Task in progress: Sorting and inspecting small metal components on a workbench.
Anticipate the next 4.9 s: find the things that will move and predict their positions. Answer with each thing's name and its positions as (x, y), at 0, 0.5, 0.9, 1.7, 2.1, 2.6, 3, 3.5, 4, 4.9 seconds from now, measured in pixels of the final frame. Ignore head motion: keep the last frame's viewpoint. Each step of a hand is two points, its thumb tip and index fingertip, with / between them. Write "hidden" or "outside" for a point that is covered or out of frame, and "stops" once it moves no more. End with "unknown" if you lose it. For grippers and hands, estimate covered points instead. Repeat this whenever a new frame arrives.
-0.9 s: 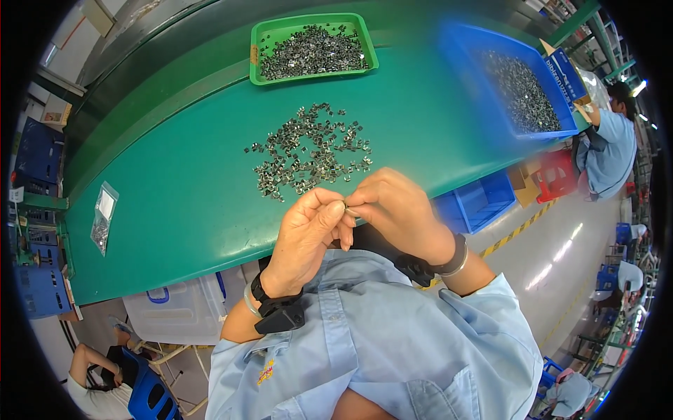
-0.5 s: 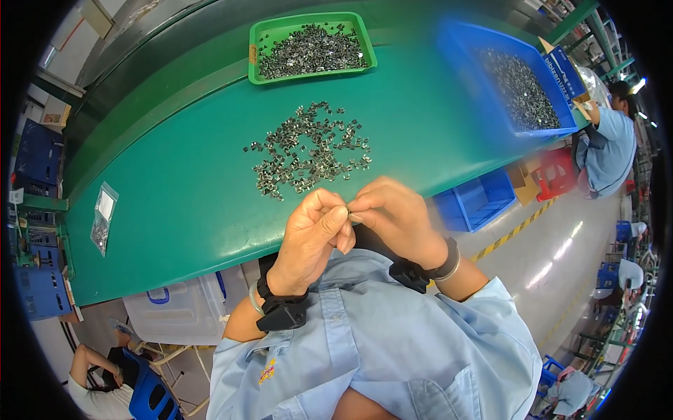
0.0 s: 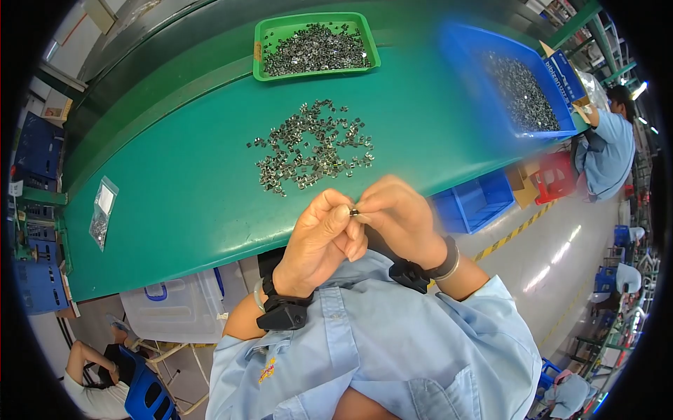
small dark metal clip: hidden hidden hidden (361, 126) (363, 128) (350, 192) (349, 198) (351, 207) (355, 207) (357, 214)
left hand: (337, 205)/(346, 212) (341, 208)/(346, 215) (340, 203)/(347, 211) (321, 194)/(335, 191) (326, 192)/(338, 188) (336, 189)/(349, 191) (334, 195)/(350, 197) (339, 201)/(346, 207) (341, 202)/(349, 210) (340, 203)/(347, 215)
right hand: (359, 215)/(364, 208) (359, 219)/(362, 213) (357, 217)/(361, 210) (373, 112)/(370, 104) (372, 134)/(371, 126) (359, 197)/(358, 184) (358, 202)/(359, 191) (358, 214)/(359, 203) (360, 213)/(362, 204) (360, 217)/(364, 210)

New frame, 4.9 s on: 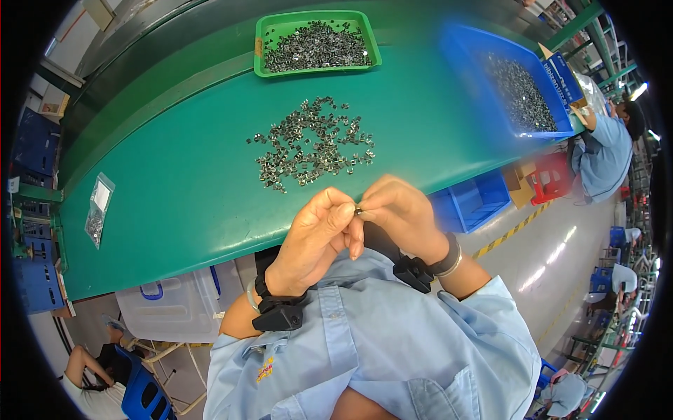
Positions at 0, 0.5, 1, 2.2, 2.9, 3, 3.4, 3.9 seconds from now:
small bunch of dark metal clips: hidden hidden hidden (387, 131) (392, 108) (405, 100) hidden hidden
left hand: (342, 200)/(349, 212) (329, 188)/(342, 187) (326, 196)/(341, 192) (342, 175)/(353, 168) (343, 178)/(355, 172) stops
right hand: (361, 214)/(366, 207) (359, 123)/(360, 121) (384, 103)/(382, 97) (398, 129)/(396, 122) (395, 114)/(393, 103) (396, 106)/(393, 96) (407, 91)/(405, 82) (373, 113)/(370, 102)

